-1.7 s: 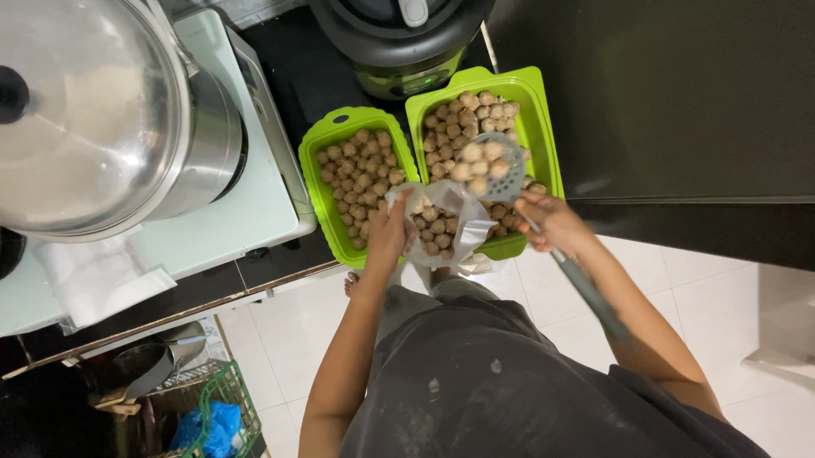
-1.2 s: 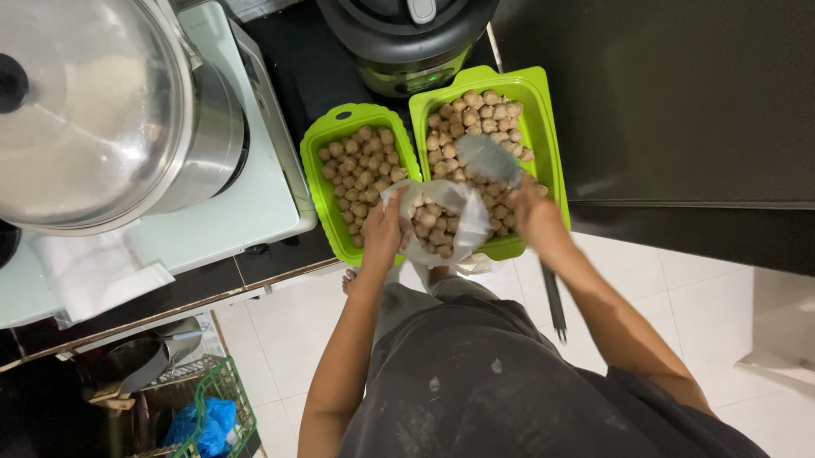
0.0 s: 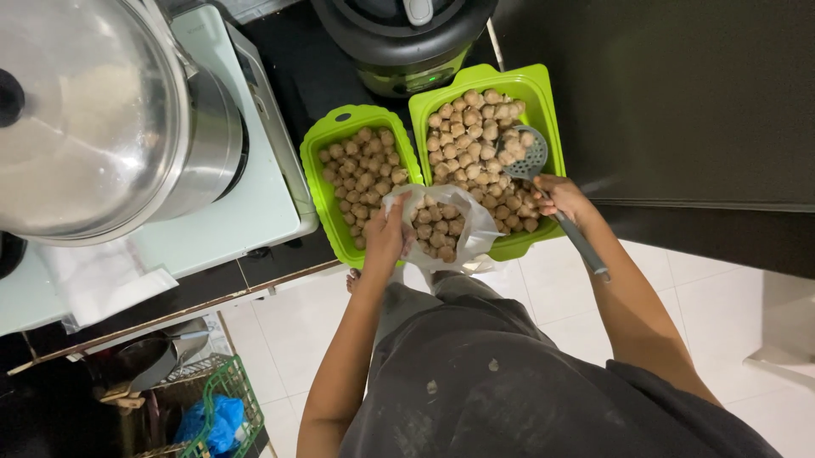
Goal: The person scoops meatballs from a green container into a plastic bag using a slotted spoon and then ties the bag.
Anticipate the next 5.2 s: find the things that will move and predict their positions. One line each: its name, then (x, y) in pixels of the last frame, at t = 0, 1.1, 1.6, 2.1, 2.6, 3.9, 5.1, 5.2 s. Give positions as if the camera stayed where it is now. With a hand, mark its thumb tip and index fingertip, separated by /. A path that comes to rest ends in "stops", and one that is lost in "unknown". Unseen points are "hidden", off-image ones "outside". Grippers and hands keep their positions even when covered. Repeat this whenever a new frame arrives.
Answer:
grey slotted spoon: (545, 193) (552, 157) (535, 139) (539, 149) (542, 183) (533, 187) (536, 204) (546, 195)
right hand: (534, 179)/(532, 182) (552, 156)/(563, 136) (535, 142)/(545, 113) (536, 149)/(547, 135) (528, 167)/(527, 172) (516, 174)/(514, 174) (533, 182)/(526, 187) (540, 171)/(541, 169)

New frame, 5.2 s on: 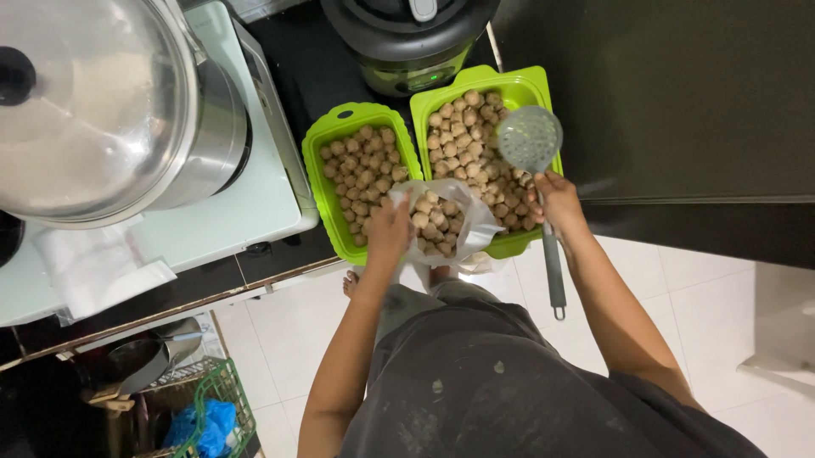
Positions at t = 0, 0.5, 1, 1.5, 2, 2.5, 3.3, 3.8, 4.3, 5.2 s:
grey slotted spoon: (541, 197) (478, 225) (471, 240) (473, 243) (528, 167) (519, 167) stops
left hand: (405, 196)/(406, 197) (421, 187)/(413, 177) (417, 189)/(408, 222) (419, 195)/(417, 224) (423, 220)/(407, 198) (425, 217)/(407, 209) (439, 205)/(438, 180) (460, 213)/(453, 179) (434, 191)/(436, 189) (442, 206)/(437, 199)
right hand: (536, 173)/(536, 173) (471, 205)/(469, 214) (480, 249)/(478, 259) (476, 252)/(469, 259) (524, 170)/(517, 178) (480, 186)/(496, 201) (485, 198)/(481, 180) (446, 203)/(441, 204) (464, 193)/(454, 192) (442, 215)/(448, 220)

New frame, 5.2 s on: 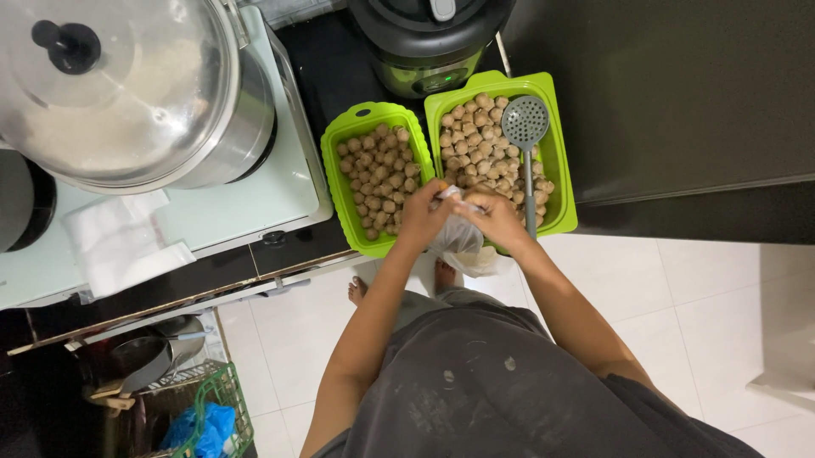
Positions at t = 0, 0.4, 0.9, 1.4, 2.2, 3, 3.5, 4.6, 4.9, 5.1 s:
left hand: (455, 200)/(451, 193) (414, 193)/(414, 195) (448, 243)/(440, 182) (431, 212)/(441, 205) (416, 228)/(413, 217) (441, 203)/(439, 189) (445, 209)/(444, 195) (438, 203)/(436, 198) (441, 202)/(442, 198) (444, 200)/(445, 196)
right hand: (455, 207)/(461, 213) (476, 210)/(489, 225) (478, 222)/(473, 184) (442, 219)/(444, 211) (463, 231)/(458, 231) (459, 198)/(454, 195) (447, 206)/(441, 201) (447, 203)/(437, 199) (431, 218)/(435, 209) (429, 219)/(436, 210)

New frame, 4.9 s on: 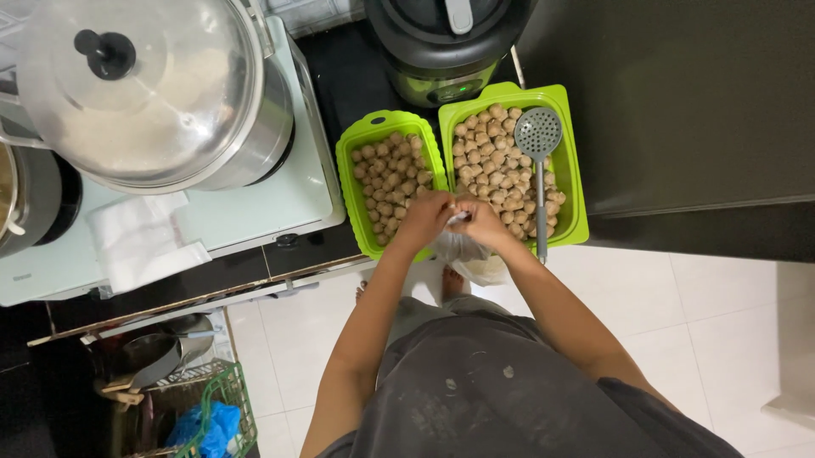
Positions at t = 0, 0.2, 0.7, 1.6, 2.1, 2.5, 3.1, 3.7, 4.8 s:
clear plastic bag of meatballs: (458, 235) (457, 237) (455, 234) (458, 228) (446, 201) (374, 154) (378, 169) stops
pack of folded plastic bags: (146, 243) (146, 243) (146, 243) (146, 243) (146, 243) (146, 243) (125, 245) (147, 264) (267, 341)
left hand: (454, 209)/(454, 205) (456, 208)/(458, 204) (450, 212)/(451, 211) (441, 240)/(441, 208) (423, 193)/(415, 177) (367, 169)/(357, 156) (201, 267)/(171, 250) (173, 285)/(176, 269) (288, 333)/(296, 309)
right hand: (444, 224)/(447, 216) (441, 226)/(449, 217) (457, 223)/(465, 228) (470, 249)/(483, 212) (527, 215)/(541, 188) (544, 224)/(553, 207) (501, 229)/(499, 213) (290, 268)/(278, 260) (318, 349)/(313, 339)

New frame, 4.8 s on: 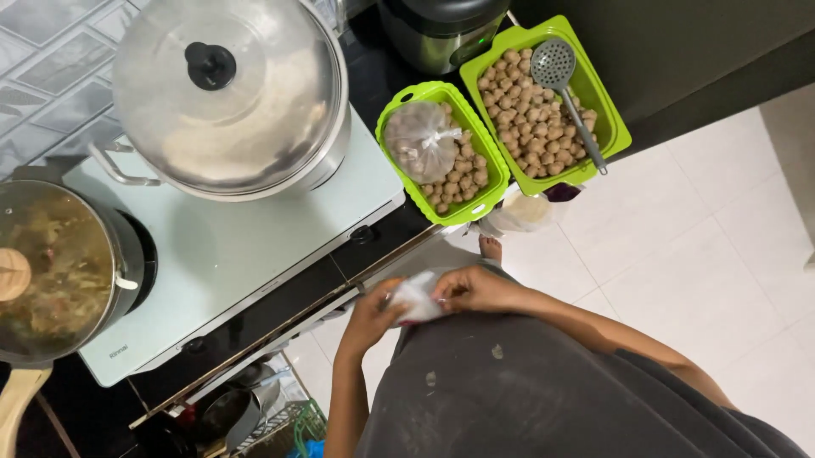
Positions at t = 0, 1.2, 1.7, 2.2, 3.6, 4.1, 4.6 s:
pack of folded plastic bags: (415, 299) (408, 301) (238, 286) (247, 262) stops
thin translucent plastic bag: hidden (453, 254) (530, 229) (540, 255) (498, 190) (547, 198) (556, 187)
left hand: (407, 305)/(405, 281) (388, 315)/(392, 297) (225, 323)/(242, 300) (221, 307)/(241, 279) (472, 191)/(420, 183) (542, 188)/(523, 170) (539, 193)/(537, 198)
right hand: (444, 306)/(435, 300) (505, 219)/(498, 207) (591, 204)/(581, 195) (572, 240)/(545, 240) (550, 182)/(546, 183) (549, 199)/(545, 195) (553, 205)/(562, 198)

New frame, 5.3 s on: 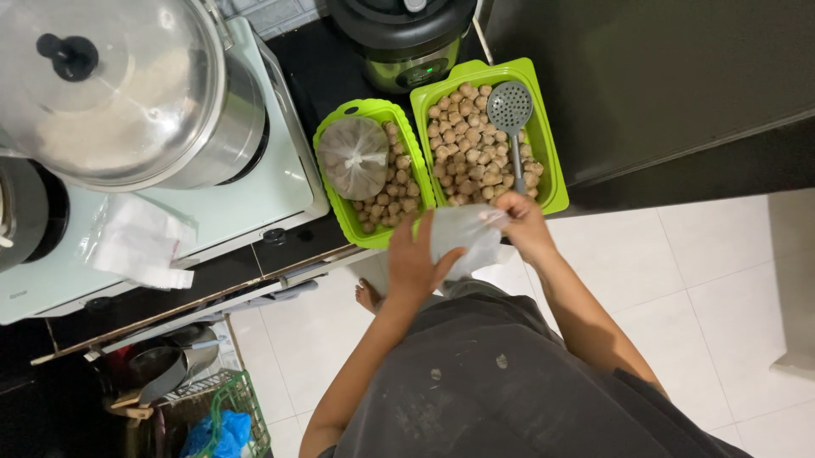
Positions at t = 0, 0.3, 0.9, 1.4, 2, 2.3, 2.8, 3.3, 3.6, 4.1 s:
grey slotted spoon: (516, 153) (516, 153) (516, 153) (516, 153) (516, 153) (513, 152) (534, 140) (541, 165) (539, 168) (528, 174)
thin translucent plastic bag: (463, 242) (464, 262) (468, 257) (480, 228) (452, 235) (445, 242) (443, 231) (447, 228) (443, 229) (438, 233)
left hand: (464, 246)/(429, 210) (429, 240)/(423, 224) (428, 233)/(431, 226) (464, 232)/(459, 225) (413, 216)/(414, 207) (403, 223)/(405, 216) (396, 216)/(399, 211) (406, 213)/(410, 207) (399, 214)/(404, 207) (393, 216)/(393, 214)
right hand: (485, 216)/(495, 210) (487, 223)/(490, 212) (451, 301)/(435, 298) (462, 236)/(468, 235) (507, 187)/(500, 189) (513, 144)/(520, 146) (529, 131)/(536, 124) (534, 165)/(547, 142) (529, 154)/(528, 158) (518, 166)/(517, 166)

